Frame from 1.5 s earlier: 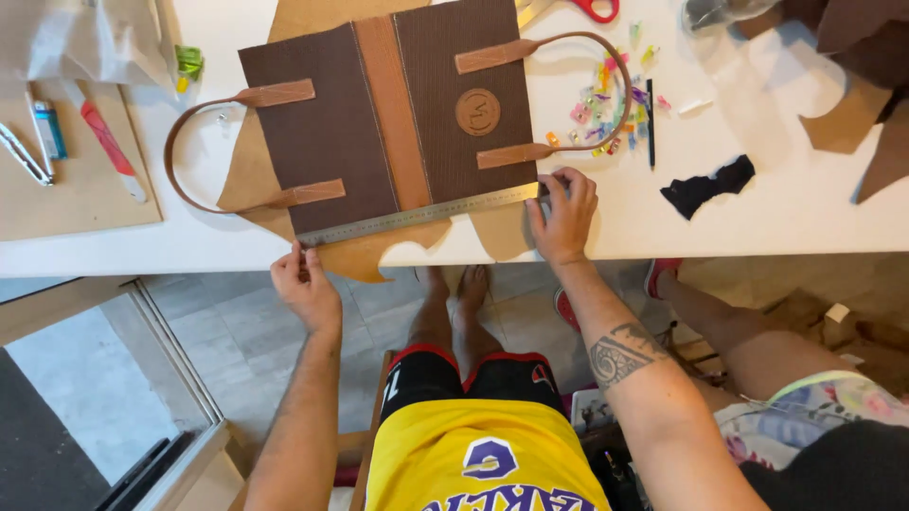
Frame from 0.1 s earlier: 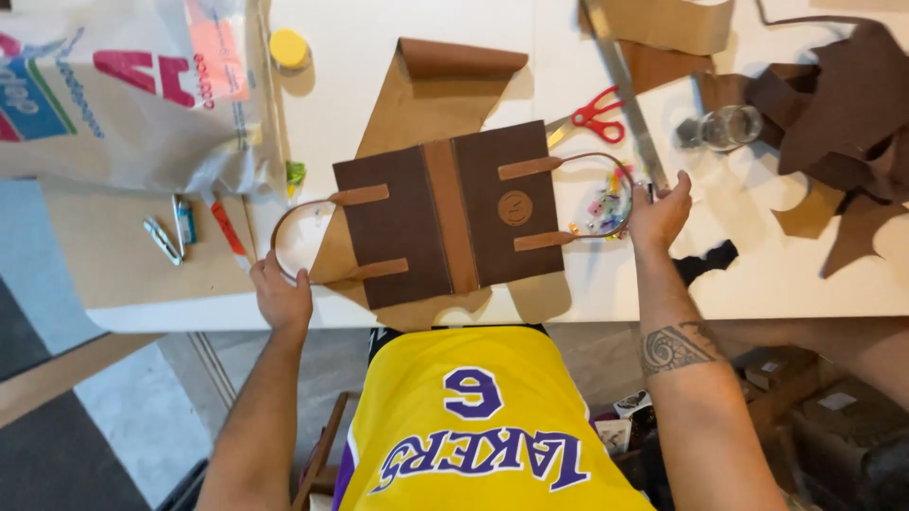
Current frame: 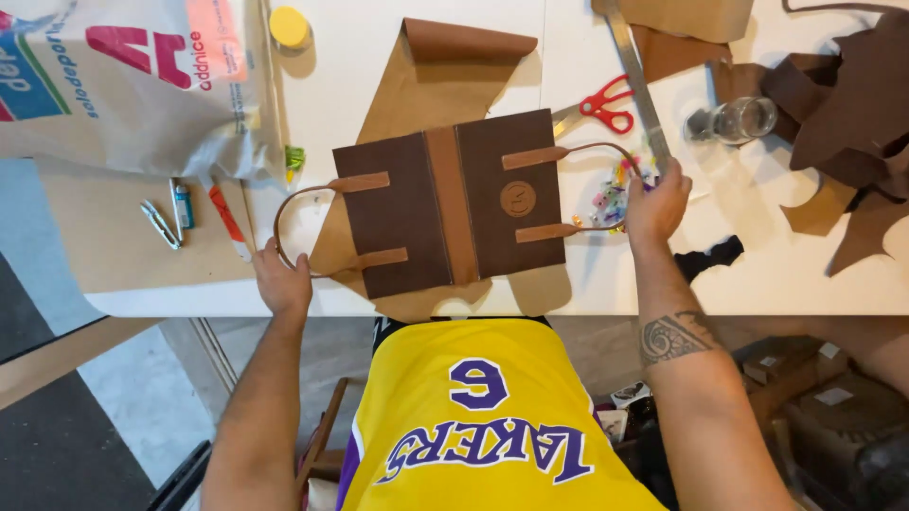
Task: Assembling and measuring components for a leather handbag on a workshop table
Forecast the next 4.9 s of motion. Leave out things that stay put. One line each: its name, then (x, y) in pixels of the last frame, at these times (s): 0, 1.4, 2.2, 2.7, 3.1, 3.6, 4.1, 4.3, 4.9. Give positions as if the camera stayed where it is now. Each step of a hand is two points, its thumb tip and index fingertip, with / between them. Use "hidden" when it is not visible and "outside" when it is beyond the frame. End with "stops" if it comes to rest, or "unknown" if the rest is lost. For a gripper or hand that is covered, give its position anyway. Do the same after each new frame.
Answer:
brown leather handbag with tan handles: (450, 206) (429, 188) (434, 237) (459, 231) (454, 225) (444, 223) (434, 207) (438, 214) (440, 219)
left hand: (302, 256)/(271, 238) (120, 218)/(109, 235) (446, 283)/(407, 275) (476, 241)/(428, 260) (434, 235)/(401, 252) (430, 234)/(389, 266) (421, 240)/(386, 278) (426, 256)/(392, 294) (421, 275)/(394, 311)
right hand: (636, 180)/(670, 164) (707, 165)/(728, 154) (475, 254)/(466, 231) (583, 185)/(579, 180) (518, 236)/(518, 214) (517, 209)/(512, 200) (490, 211)/(488, 162) (491, 195)/(484, 153) (491, 211)/(474, 155)

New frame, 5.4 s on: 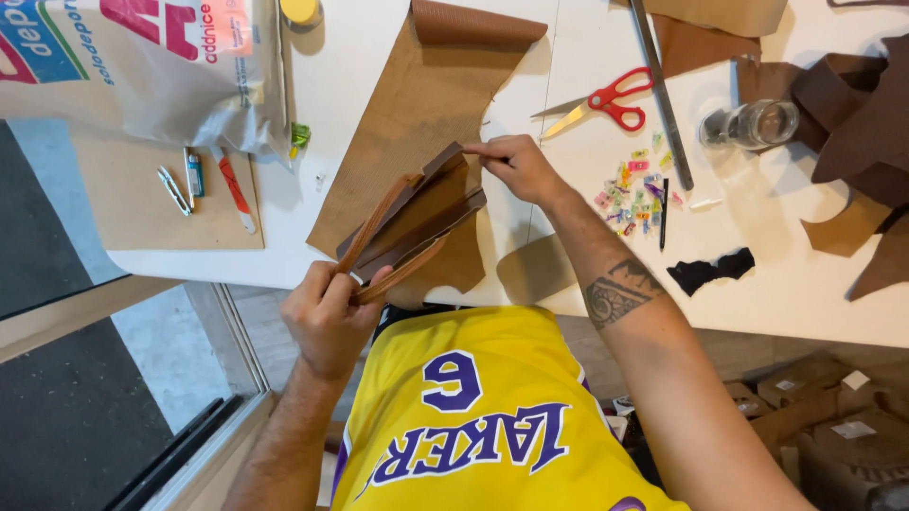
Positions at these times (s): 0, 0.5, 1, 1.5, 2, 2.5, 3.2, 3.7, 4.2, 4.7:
brown leather handbag with tan handles: (415, 213) (416, 219) (418, 215) (418, 209) (421, 208) (427, 200) (433, 185) (384, 200) (387, 236) (380, 199)
left hand: (388, 267)/(356, 299) (391, 266)/(355, 298) (389, 263)/(353, 296) (393, 257)/(356, 289) (397, 258)/(360, 286) (389, 253)/(352, 285) (389, 256)/(367, 234) (294, 221)/(291, 210) (255, 264)/(294, 251) (280, 277)/(322, 260)
right hand: (485, 161)/(466, 151) (505, 198)/(481, 192) (500, 212)/(490, 204) (539, 284)/(537, 250) (491, 258)/(481, 232) (470, 236)/(461, 227) (417, 216)/(390, 192) (366, 246)/(367, 232) (211, 397)/(226, 328) (246, 320)/(262, 263)

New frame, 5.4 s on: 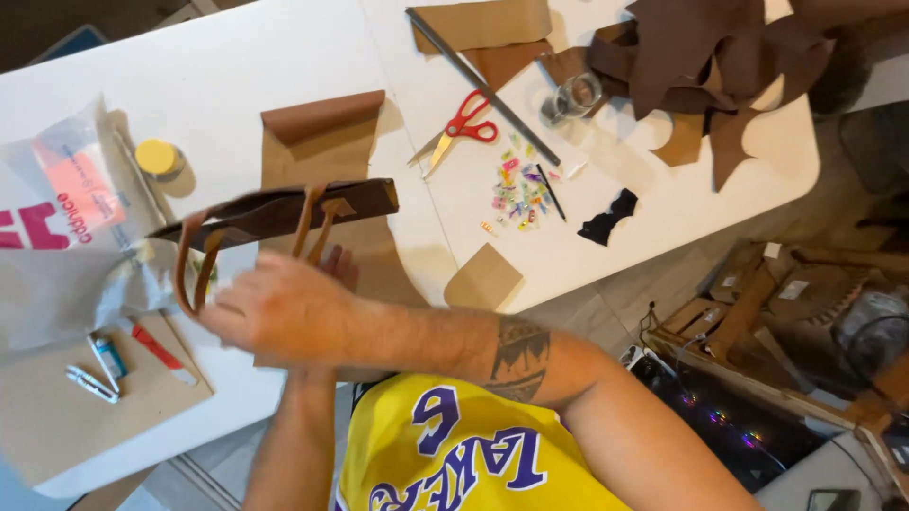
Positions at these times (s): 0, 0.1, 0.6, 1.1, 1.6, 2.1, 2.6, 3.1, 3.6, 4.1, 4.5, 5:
brown leather handbag with tan handles: (277, 213) (297, 215) (313, 226) (308, 229) (309, 137) (303, 119) (303, 119) (303, 119) (304, 114) (308, 161) (307, 189) (308, 189)
left hand: (247, 356)/(306, 318) (257, 338)/(317, 303) (361, 335)/(345, 305) (313, 312)/(315, 316) (276, 98)/(276, 118) (190, 193)/(226, 139) (384, 400)/(377, 393) (371, 355)/(366, 353) (329, 172)/(330, 178) (304, 243)/(283, 240) (287, 274)/(270, 272) (291, 274)/(280, 273)
right hand: (227, 345)/(232, 321) (299, 382)/(287, 362) (535, 349)/(532, 343) (590, 345)/(588, 344) (578, 323)/(575, 318) (586, 331)/(584, 328) (575, 331)/(580, 341) (559, 322)/(562, 324) (551, 350)/(554, 350) (533, 347)/(534, 351) (521, 335)/(528, 335) (451, 270)/(452, 261)

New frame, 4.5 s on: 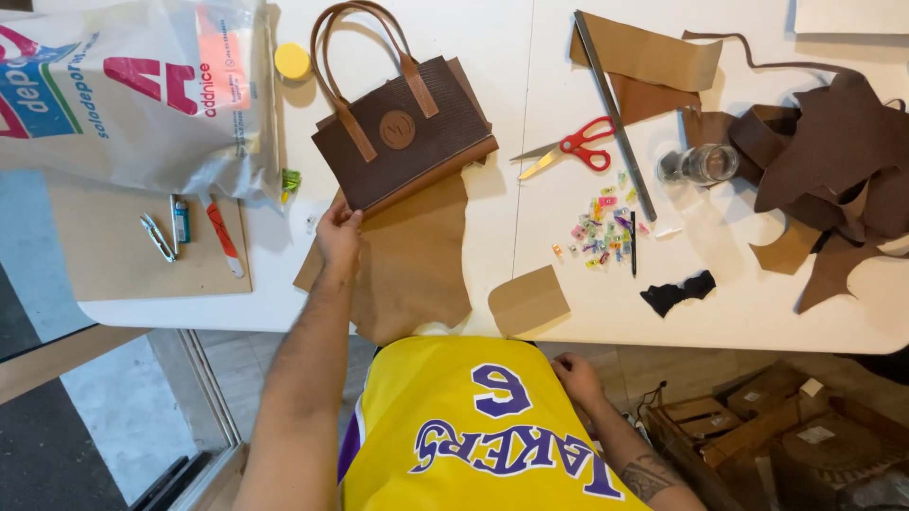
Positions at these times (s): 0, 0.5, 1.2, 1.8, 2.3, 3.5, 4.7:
brown leather handbag with tan handles: (405, 138) (406, 139) (413, 148) (434, 212) (437, 281) stops
left hand: (360, 211)/(345, 202) (364, 212)/(353, 207) (358, 213)/(354, 204) (363, 265)/(362, 266) (370, 312)/(363, 313) (370, 278)/(362, 271) (432, 245)/(430, 242)
right hand: (548, 361)/(552, 363) (516, 274)/(519, 266) (490, 154)/(499, 141) (506, 247)/(509, 246) (497, 308)/(504, 308) (498, 282)/(502, 284) (536, 361)/(541, 361)

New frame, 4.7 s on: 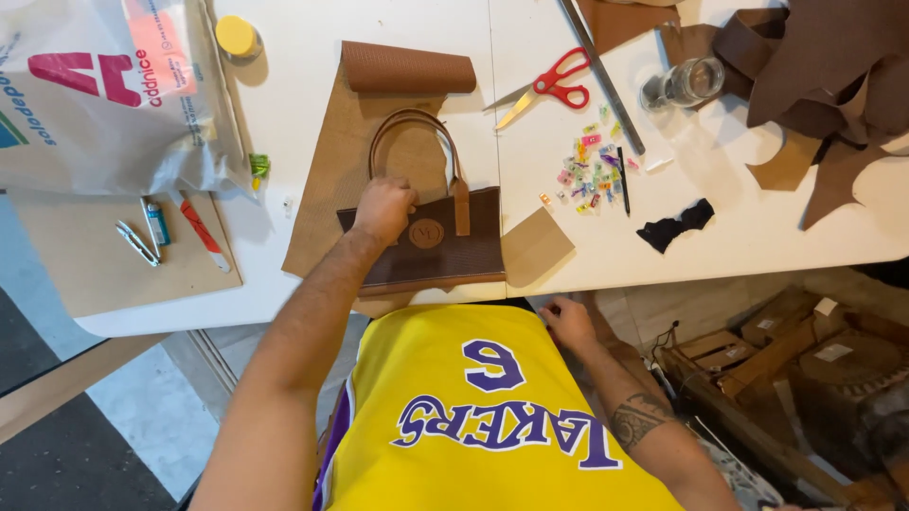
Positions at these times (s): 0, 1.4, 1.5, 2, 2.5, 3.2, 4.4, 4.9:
brown leather handbag with tan handles: (426, 241) (340, 87) stops
left hand: (416, 209)/(414, 206) (413, 294)/(412, 292) (416, 303)/(412, 300) (374, 262)/(376, 289) (372, 264)/(378, 288) (371, 266)/(376, 289) (380, 222)/(375, 219) (483, 282)/(491, 259)
right hand: (539, 312)/(544, 312) (541, 310)/(546, 310) (539, 310)/(544, 310) (543, 309)/(549, 306) (545, 315)/(547, 313) (541, 318)/(546, 315) (558, 317)/(561, 315) (567, 218)/(557, 224)

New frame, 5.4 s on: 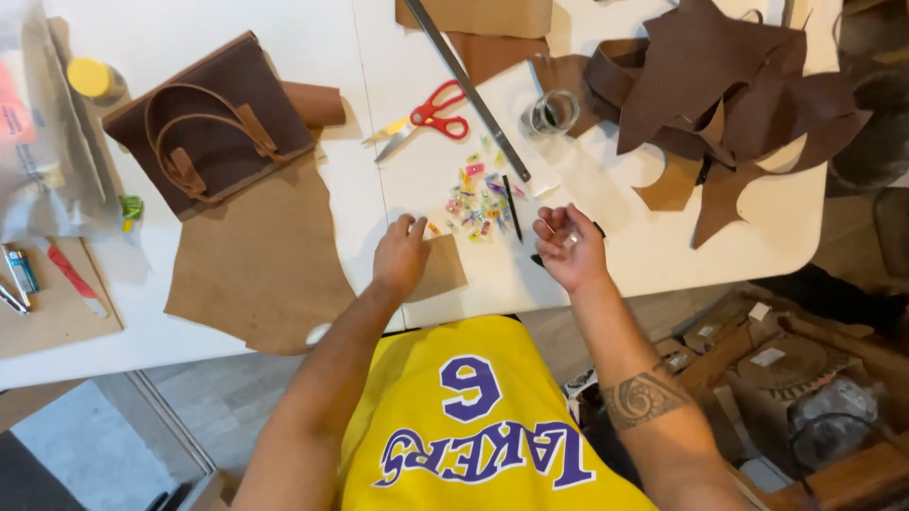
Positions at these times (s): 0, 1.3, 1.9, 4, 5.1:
left hand: (423, 251)/(420, 226) (484, 211)/(488, 201) (471, 209)/(480, 198) (508, 275)/(514, 261) (455, 208)/(455, 206)
right hand: (566, 204)/(555, 213) (540, 295)/(535, 309) (527, 299)/(524, 313) (495, 235)/(467, 242) (525, 247)/(516, 261)

